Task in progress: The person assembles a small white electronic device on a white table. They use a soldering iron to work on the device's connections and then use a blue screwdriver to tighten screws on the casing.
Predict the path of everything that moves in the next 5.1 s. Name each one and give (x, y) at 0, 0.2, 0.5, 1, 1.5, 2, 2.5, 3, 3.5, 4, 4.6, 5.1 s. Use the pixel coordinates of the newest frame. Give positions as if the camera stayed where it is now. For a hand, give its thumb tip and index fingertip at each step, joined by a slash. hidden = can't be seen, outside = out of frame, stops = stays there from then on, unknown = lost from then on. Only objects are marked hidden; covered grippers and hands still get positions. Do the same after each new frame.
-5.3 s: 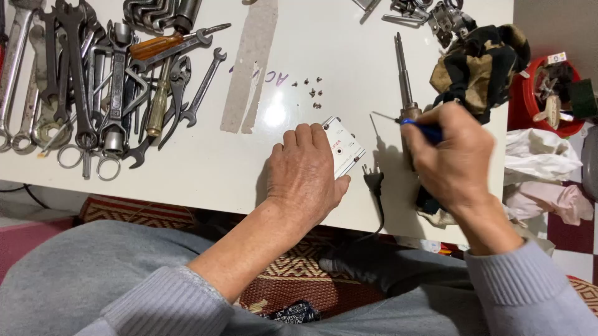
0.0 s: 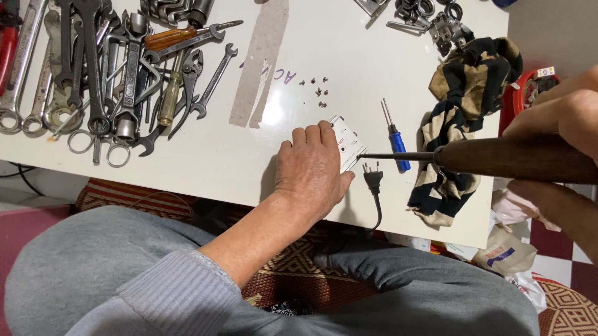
large wooden-handled screwdriver: hidden hidden (469, 135) (464, 132) (465, 137) (465, 144) (462, 145) (462, 148) stops

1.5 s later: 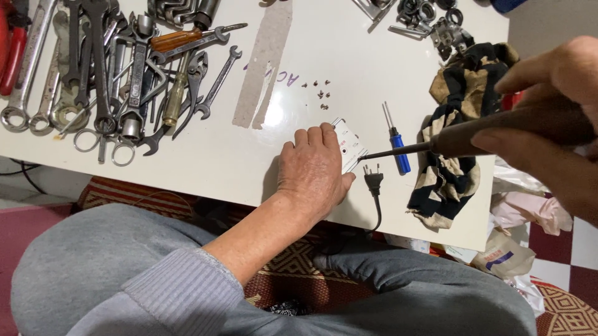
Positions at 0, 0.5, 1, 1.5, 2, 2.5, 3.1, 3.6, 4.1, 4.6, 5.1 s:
large wooden-handled screwdriver: (465, 139) (466, 146) (463, 147) (463, 150) (463, 156) (465, 154) (463, 152) (462, 155) (467, 155) (463, 162) (459, 163)
right hand: (487, 145)/(509, 84) (485, 170)/(487, 142) (476, 144)/(504, 109) (486, 162)/(491, 119) (481, 179)/(483, 142) (477, 168)/(514, 118) (504, 174)/(496, 134) (500, 178)/(491, 141) (501, 174)/(499, 120) (494, 188)/(491, 137) (478, 192)/(485, 140)

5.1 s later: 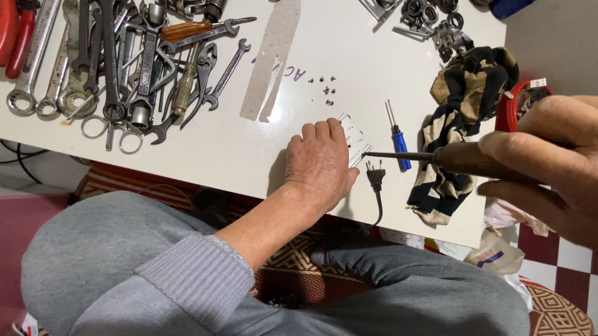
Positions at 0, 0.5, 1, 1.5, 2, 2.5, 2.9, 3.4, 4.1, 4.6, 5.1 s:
large wooden-handled screwdriver: (462, 159) (466, 152) (472, 155) (471, 146) (458, 144) (462, 151) (469, 154) (468, 139) (463, 147) (467, 150) (463, 138)
right hand: (480, 186)/(488, 137) (488, 181)/(489, 129) (505, 184)/(502, 133) (498, 163)/(504, 126) (476, 160)/(475, 124) (484, 176)/(484, 133) (490, 182)/(508, 139) (475, 160)/(490, 127) (485, 169)/(483, 125) (495, 177)/(499, 135) (482, 156)/(488, 118)

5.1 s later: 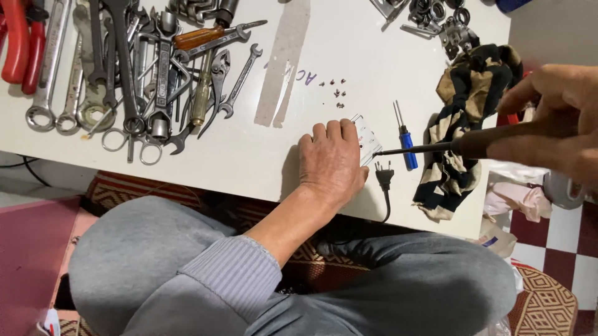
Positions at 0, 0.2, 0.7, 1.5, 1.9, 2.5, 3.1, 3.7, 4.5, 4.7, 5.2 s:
large wooden-handled screwdriver: (475, 144) (472, 149) (471, 157) (473, 143) (473, 149) (481, 143) (480, 157) (474, 146) (478, 158) (477, 151) (471, 154)
right hand: (493, 161)/(500, 125) (507, 158)/(514, 142) (494, 186)/(494, 141) (496, 156)/(492, 121) (486, 146)/(477, 135) (493, 163)/(502, 113) (503, 185)/(505, 137) (496, 152)/(495, 129) (511, 188)/(509, 136) (498, 161)/(499, 127) (493, 166)/(486, 136)

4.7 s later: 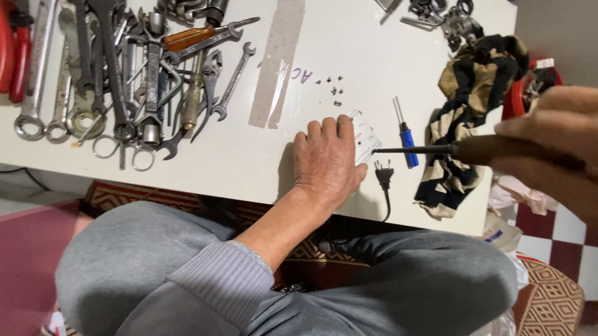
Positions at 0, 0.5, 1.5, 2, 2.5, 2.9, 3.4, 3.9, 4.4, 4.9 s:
large wooden-handled screwdriver: (474, 150) (466, 150) (462, 147) (470, 149) (479, 151) (486, 153) (509, 156) (458, 154) (419, 153) (420, 143)
left hand: (361, 168)/(338, 120) (362, 168)/(337, 122) (363, 167)/(336, 121) (363, 167)/(336, 121) (363, 167)/(336, 122) (363, 167)/(337, 121) (364, 168)/(337, 123) (369, 173)/(330, 117) (341, 162)/(322, 144) (355, 168)/(328, 138)
right hand: (495, 160)/(496, 125) (490, 165)/(483, 134) (512, 175)/(493, 125) unknown

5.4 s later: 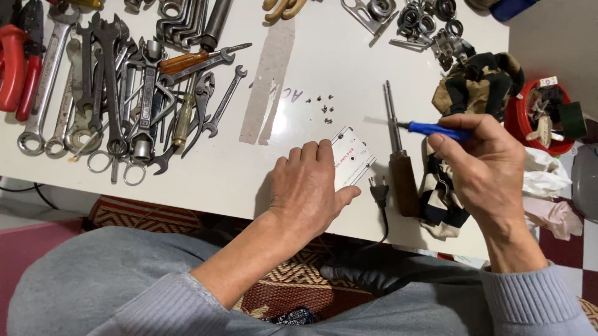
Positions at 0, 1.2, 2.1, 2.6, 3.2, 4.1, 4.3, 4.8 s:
blue-handled screwdriver: (422, 129) (392, 133) (379, 126) (372, 124) (372, 126) (367, 126) stops
left hand: (360, 194)/(325, 151) (342, 180)/(329, 144) (341, 179)/(330, 143) (325, 180)/(328, 147) stops
right hand: (433, 137)/(441, 124) (404, 135)/(405, 120) (385, 119)/(391, 113) (361, 124)/(359, 105) (363, 117)/(373, 110) (363, 117)/(373, 105) (365, 120)/(365, 109) (364, 114)/(380, 104)

